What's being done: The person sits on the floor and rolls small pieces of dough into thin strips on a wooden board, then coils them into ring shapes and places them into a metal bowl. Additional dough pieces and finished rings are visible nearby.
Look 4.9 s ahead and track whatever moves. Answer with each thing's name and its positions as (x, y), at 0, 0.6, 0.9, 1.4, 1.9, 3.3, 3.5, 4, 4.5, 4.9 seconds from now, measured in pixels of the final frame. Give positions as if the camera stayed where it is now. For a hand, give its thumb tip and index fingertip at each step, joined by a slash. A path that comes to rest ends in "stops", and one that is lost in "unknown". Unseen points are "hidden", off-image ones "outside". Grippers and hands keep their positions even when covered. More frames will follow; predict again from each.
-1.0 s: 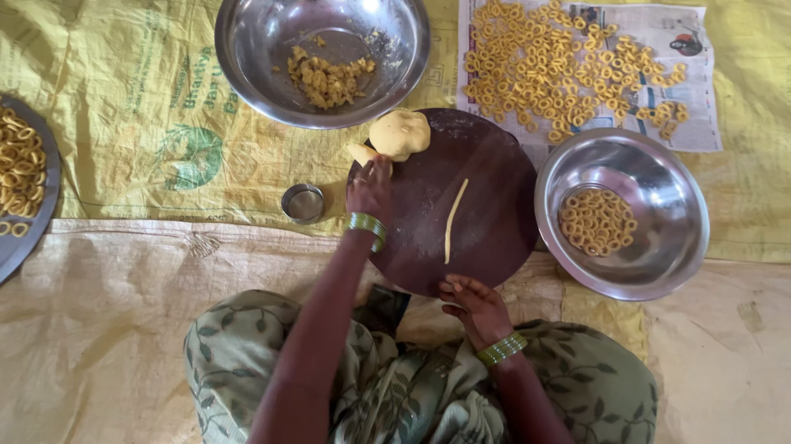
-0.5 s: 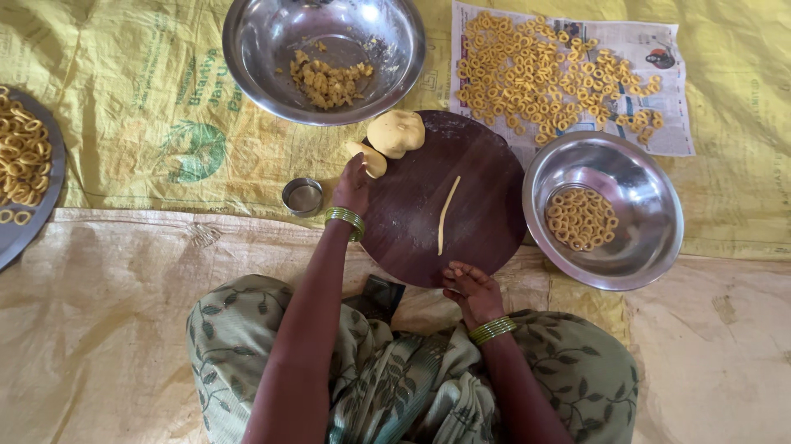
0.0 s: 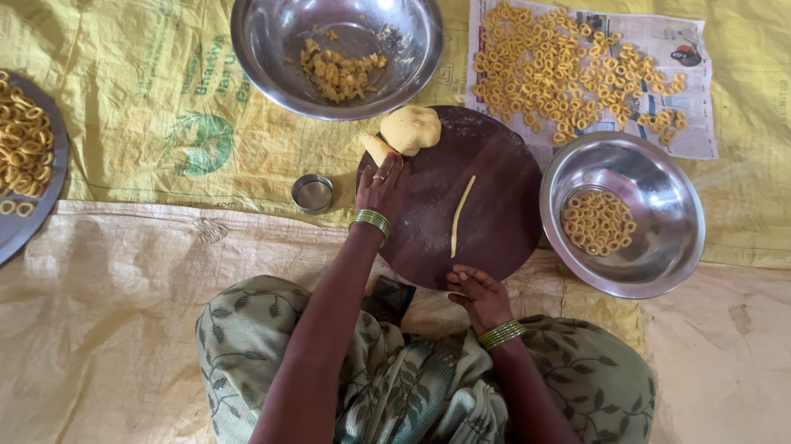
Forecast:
thin dough strip: (459, 215) (459, 215) (459, 215) (459, 215) (459, 215) (457, 194) (456, 228) (439, 208) (445, 209) (447, 223)
left hand: (396, 186)/(405, 160) (384, 185)/(385, 140) (370, 160)/(352, 137) (386, 187)/(397, 138) (387, 189)/(398, 141) (453, 198)/(452, 190) (455, 226)/(468, 211) (377, 227)/(384, 214) (393, 220)/(397, 203) (400, 216)/(400, 208)
right hand: (463, 274)/(457, 269) (460, 275)/(453, 269) (461, 272)/(454, 267) (479, 264)/(474, 259) (476, 267)/(470, 263) (484, 264)/(480, 259) (487, 266)/(484, 260) (475, 235)/(489, 216) (453, 233)/(475, 195) (451, 273)/(469, 232)

